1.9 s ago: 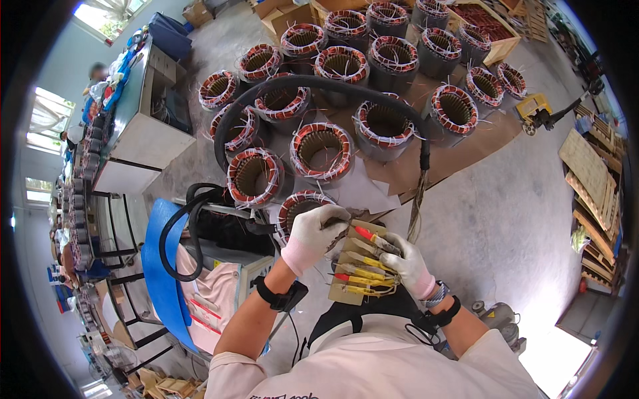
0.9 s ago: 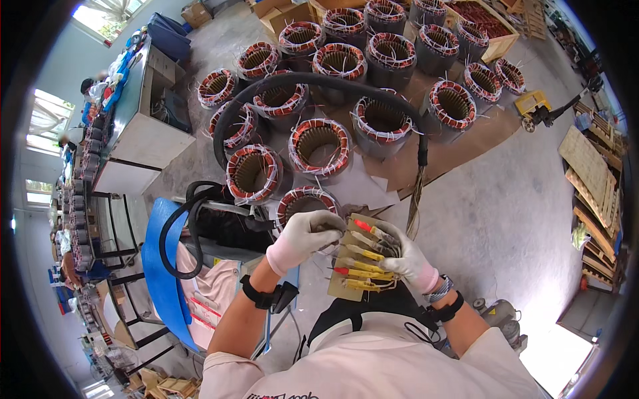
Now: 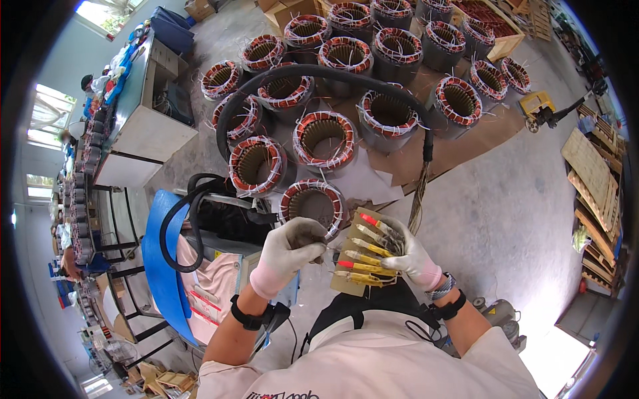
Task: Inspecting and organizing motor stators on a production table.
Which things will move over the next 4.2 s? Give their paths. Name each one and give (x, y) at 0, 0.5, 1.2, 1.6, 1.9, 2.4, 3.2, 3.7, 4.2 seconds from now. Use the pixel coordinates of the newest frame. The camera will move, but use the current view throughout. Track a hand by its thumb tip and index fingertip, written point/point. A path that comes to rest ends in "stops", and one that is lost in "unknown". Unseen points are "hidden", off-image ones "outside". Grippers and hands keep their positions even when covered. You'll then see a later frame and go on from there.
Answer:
tan test board with red and yellow clips: (363, 252) (362, 252) (362, 254) (365, 253) (366, 250) (369, 247) (367, 244) (363, 239) (360, 238)
left hand: (321, 247)/(323, 232) (339, 228)/(342, 208) (341, 232)/(348, 213) (311, 260)/(311, 244) (346, 281)/(354, 273) (352, 278)/(361, 268) (319, 218)/(330, 209) (328, 239)/(333, 230) (327, 241)/(332, 232)

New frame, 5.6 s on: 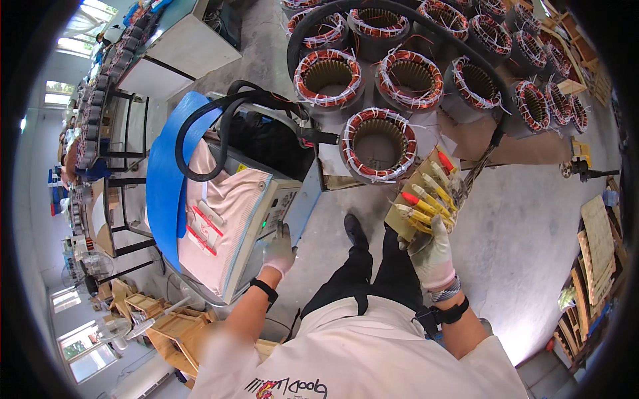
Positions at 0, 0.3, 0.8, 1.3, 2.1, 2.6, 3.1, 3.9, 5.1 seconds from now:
left hand: (294, 249)/(283, 224) (295, 249)/(284, 226) (301, 274)/(295, 266) (305, 272)/(300, 267) (308, 269)/(305, 267) stops

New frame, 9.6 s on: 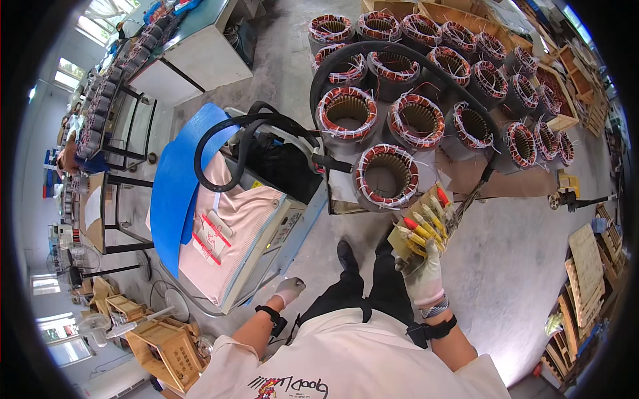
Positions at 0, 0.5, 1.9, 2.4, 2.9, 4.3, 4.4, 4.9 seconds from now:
tan test board with red and yellow clips: (422, 221) (423, 220) (421, 222) (518, 201) (525, 177) (498, 151) stops
left hand: (304, 286)/(301, 285) (333, 270)/(331, 263) (426, 235)/(417, 218) (507, 217)/(500, 197) (400, 114)/(392, 98) (386, 123)/(390, 117) (386, 124)/(389, 118) (372, 77)/(372, 74)
right hand: (434, 238)/(413, 230) (434, 238)/(413, 231) (432, 241)/(427, 217) (526, 228)/(511, 198) (536, 196)/(527, 176) (515, 167)/(499, 153) (516, 168)/(499, 154) (517, 170)/(499, 159)

